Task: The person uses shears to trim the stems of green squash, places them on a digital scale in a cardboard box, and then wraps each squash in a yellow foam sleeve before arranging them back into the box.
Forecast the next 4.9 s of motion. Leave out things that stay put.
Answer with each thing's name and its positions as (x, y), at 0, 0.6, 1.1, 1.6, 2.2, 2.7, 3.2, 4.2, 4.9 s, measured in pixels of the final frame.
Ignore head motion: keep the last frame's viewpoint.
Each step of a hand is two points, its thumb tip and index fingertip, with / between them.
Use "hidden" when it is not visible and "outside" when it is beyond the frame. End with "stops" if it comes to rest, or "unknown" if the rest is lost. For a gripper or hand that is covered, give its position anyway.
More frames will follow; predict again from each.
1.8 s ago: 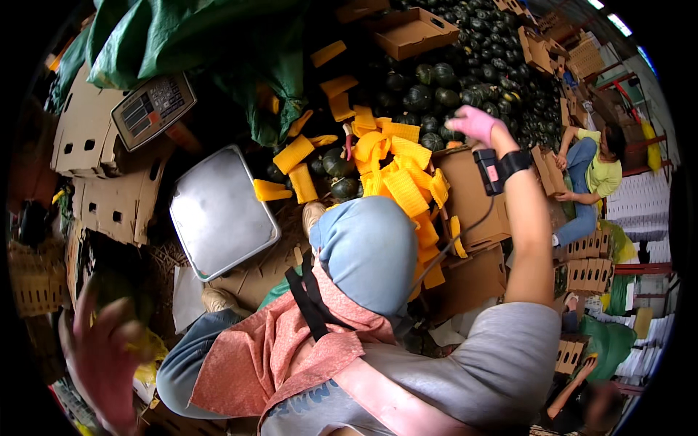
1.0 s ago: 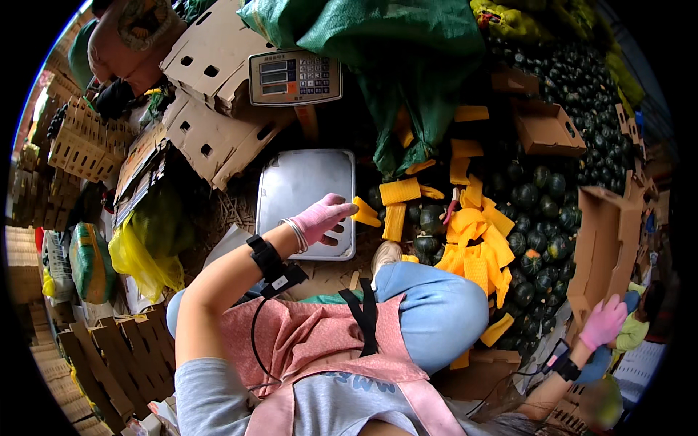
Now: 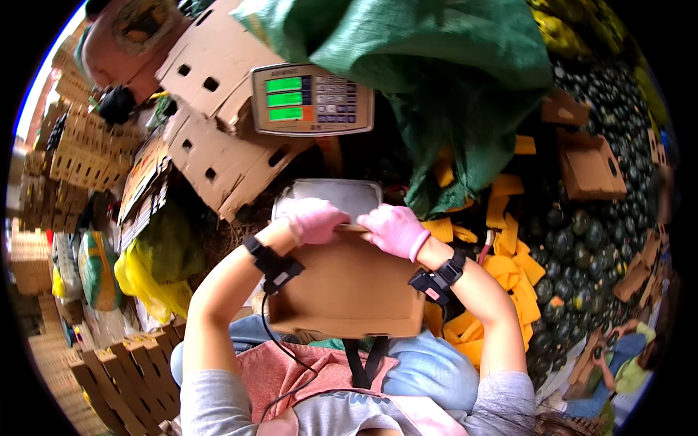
open cardboard box: (346, 280) (335, 258) (362, 245) stops
red-handled pruning shears: (486, 242) (486, 242) (497, 242) (506, 243) (530, 246) (522, 254) (503, 263) (477, 261) (505, 256)
small green squash: hidden hidden hidden hidden hidden hidden hidden (369, 235) (352, 242)
left hand: (335, 235)/(347, 215) (297, 214)/(306, 202) (311, 212)/(338, 187) (438, 320)/(450, 307) (499, 274)/(501, 261) (492, 303)/(502, 270) (476, 315)/(484, 283) (370, 242)/(363, 215) (425, 226)/(418, 203)
right hand: (372, 237)/(370, 224) (393, 277)/(398, 235) (468, 251)/(477, 235) (498, 248)/(497, 253) (531, 282)/(519, 274) (508, 289)/(501, 282) (483, 285)/(482, 270) (471, 286)/(486, 267) (491, 283)/(511, 264)

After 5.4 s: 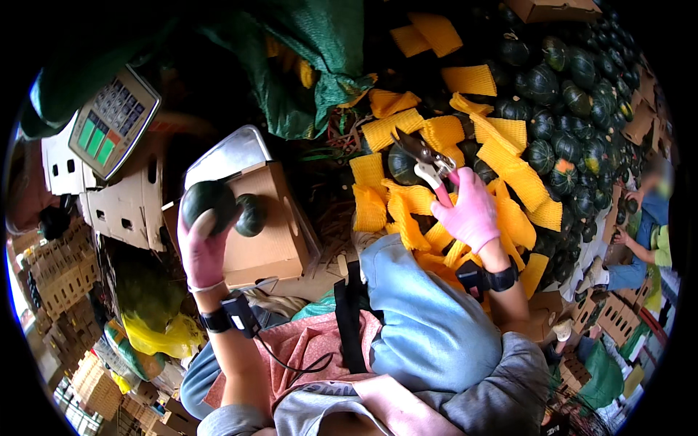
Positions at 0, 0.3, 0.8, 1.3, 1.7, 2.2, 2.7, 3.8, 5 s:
red-handled pruning shears: (431, 167) (443, 180) (449, 182) (462, 177) (459, 171) (438, 182) (419, 163) (534, 52) (376, 182)
small green squash: (249, 215) (214, 218) stops
ribbed green squash: (209, 206) (241, 212) stops
large green squash with orange patch: (405, 162) (405, 162) (405, 162) (405, 162) (412, 144) (368, 151) (361, 157) (255, 239) (243, 246)
green squash with yellow spot: hidden hidden hidden hidden hidden hidden hidden (503, 66) (286, 232)
left hand: (216, 213)/(205, 181) (208, 224)/(207, 222) (324, 218)/(322, 201) (359, 157)/(362, 150) (419, 150)/(403, 148) (325, 147)/(370, 128) (323, 166)/(368, 132) (276, 253)/(259, 230) (228, 213)/(303, 183)
right hand: (437, 198)/(457, 179) (449, 212)/(474, 192) (453, 211)/(481, 196) (474, 208)/(496, 186) (465, 208)/(493, 182) (434, 224)/(469, 175) (437, 189)/(450, 163) (503, 87)/(525, 61) (394, 212)/(397, 149)

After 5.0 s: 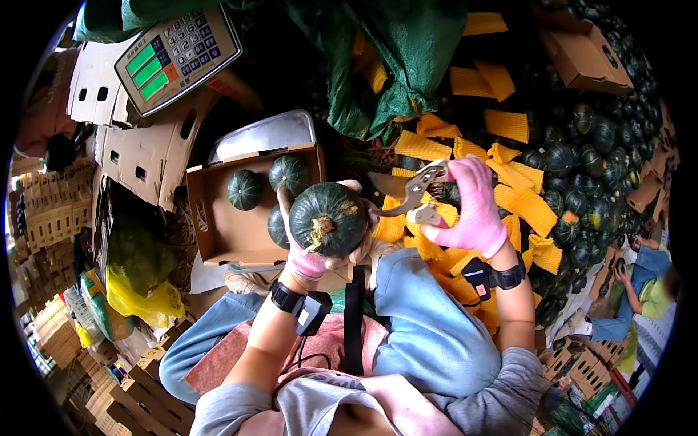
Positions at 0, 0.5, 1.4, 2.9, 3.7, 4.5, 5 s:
red-handled pruning shears: (420, 194) (429, 204) (416, 191) (459, 176) (550, 143) (589, 166) (468, 169)
green squash with yellow spot: (327, 219) (301, 251) (339, 230) (227, 221) hidden (229, 237) (229, 237)
round green squash: hidden hidden hidden hidden hidden (554, 154) (278, 186)
left hand: (271, 187)/(357, 178) (260, 197)/(356, 201) (301, 193)/(359, 185) (240, 223)/(217, 205) (266, 228)/(240, 186) (373, 235)/(354, 178) (304, 197)/(264, 170)
right hand: (428, 224)/(446, 169) (434, 226)/(444, 179) (404, 238)/(409, 180) (457, 186)/(470, 162) (545, 152)/(569, 159) (564, 164)/(564, 149) (449, 209)/(454, 173)

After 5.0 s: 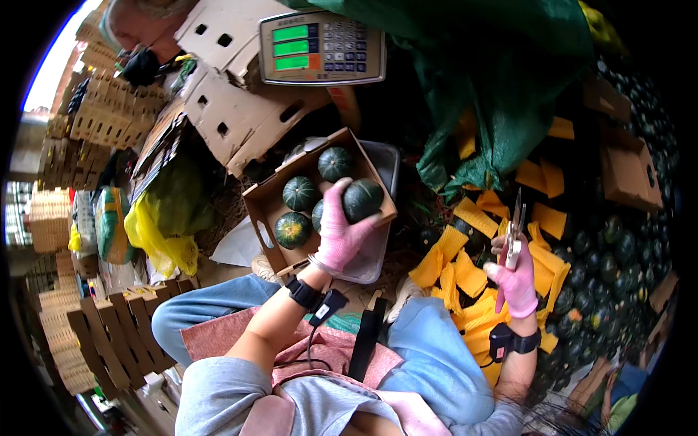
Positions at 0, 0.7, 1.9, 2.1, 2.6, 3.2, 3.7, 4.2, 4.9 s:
red-handled pruning shears: (513, 242) (531, 248) (563, 254) (582, 280) (502, 170) (558, 222) (589, 221) (558, 235) hidden
small green squash: (300, 193) (300, 193) (330, 184) (369, 188) (456, 201) hidden hidden hidden hidden
round green squash: (362, 199) (372, 232) stops
small dark green squash: hidden hidden hidden hidden hidden hidden (550, 225) (352, 178) (300, 178)
left hand: (378, 218)/(355, 181) (417, 305)/(426, 296) (324, 197)/(321, 163) (366, 195)/(359, 165) (444, 223)/(444, 198) (452, 223)/(451, 211) (502, 233)/(499, 215) (358, 187)/(340, 165) (298, 178)/(261, 152)
right hand: (489, 269)/(501, 242) (510, 268)/(515, 246) (538, 257)/(535, 255) (554, 272)/(556, 273) (497, 185)/(515, 183) (560, 234)/(578, 224) (564, 230)/(561, 222) (529, 240)/(537, 234) (497, 185)/(514, 175)

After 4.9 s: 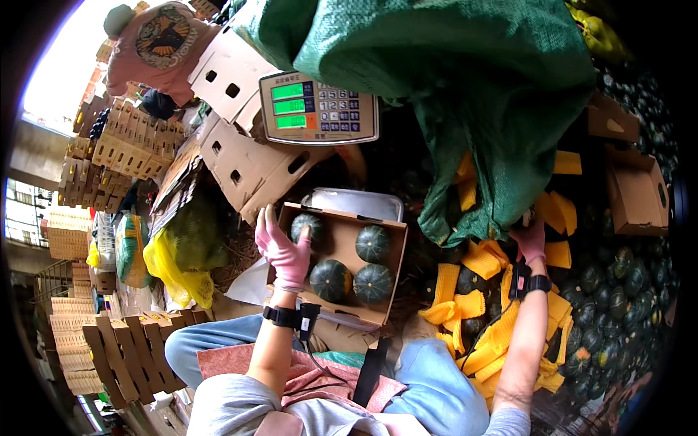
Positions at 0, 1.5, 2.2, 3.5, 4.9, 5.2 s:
red-handled pruning shears: hidden (546, 277) (561, 271) (589, 260) (506, 263) (502, 267)
small dark green squash: (308, 230) (332, 234) hidden hidden hidden hidden
dark green squash: hidden (514, 273) (473, 298) (486, 287) (316, 227) (316, 227)
left hand: (306, 228)/(270, 206) (338, 244)/(326, 216) (466, 276)/(479, 282) (479, 295)/(486, 265) (299, 259)/(288, 244) (316, 298)/(308, 293)
right hand: (507, 227)/(526, 214) (515, 283)/(525, 282) (542, 279)/(565, 272) (588, 278)/(599, 274) (496, 270)/(525, 260) (451, 323)/(465, 305)

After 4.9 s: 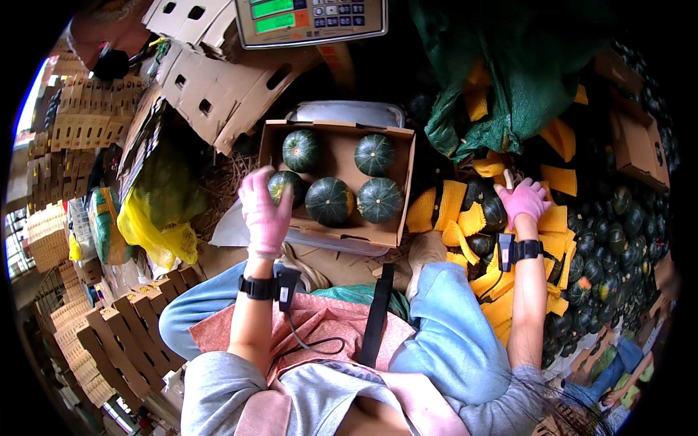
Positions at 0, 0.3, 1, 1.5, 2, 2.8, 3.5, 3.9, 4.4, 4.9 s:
large green squash with orange patch: (329, 201) (329, 201) (334, 175) (334, 179) (334, 179) (334, 179) (334, 179) (334, 179) (334, 179) (361, 204)
yellow foam net sleeve: hidden (471, 217) (455, 204) (423, 222) (414, 217) (412, 227) (418, 245) (367, 250) (338, 188) (361, 197)
left hand: (286, 187)/(272, 171) (311, 229)/(302, 225) (335, 220)/(332, 195) (306, 202)/(284, 173) (385, 232)/(373, 210) (391, 220)/(399, 211) (410, 256)/(410, 238) (335, 216)/(352, 209) (317, 180)/(314, 173) (332, 183)/(335, 172)
right hand: (496, 187)/(524, 179) (455, 243)/(468, 224) (458, 227)/(460, 214) (426, 252)/(429, 219) (424, 246)/(418, 214) (438, 231)/(424, 220) (414, 231)/(422, 227) (386, 246)/(376, 248) (331, 167)/(331, 162) (379, 178)/(381, 167)

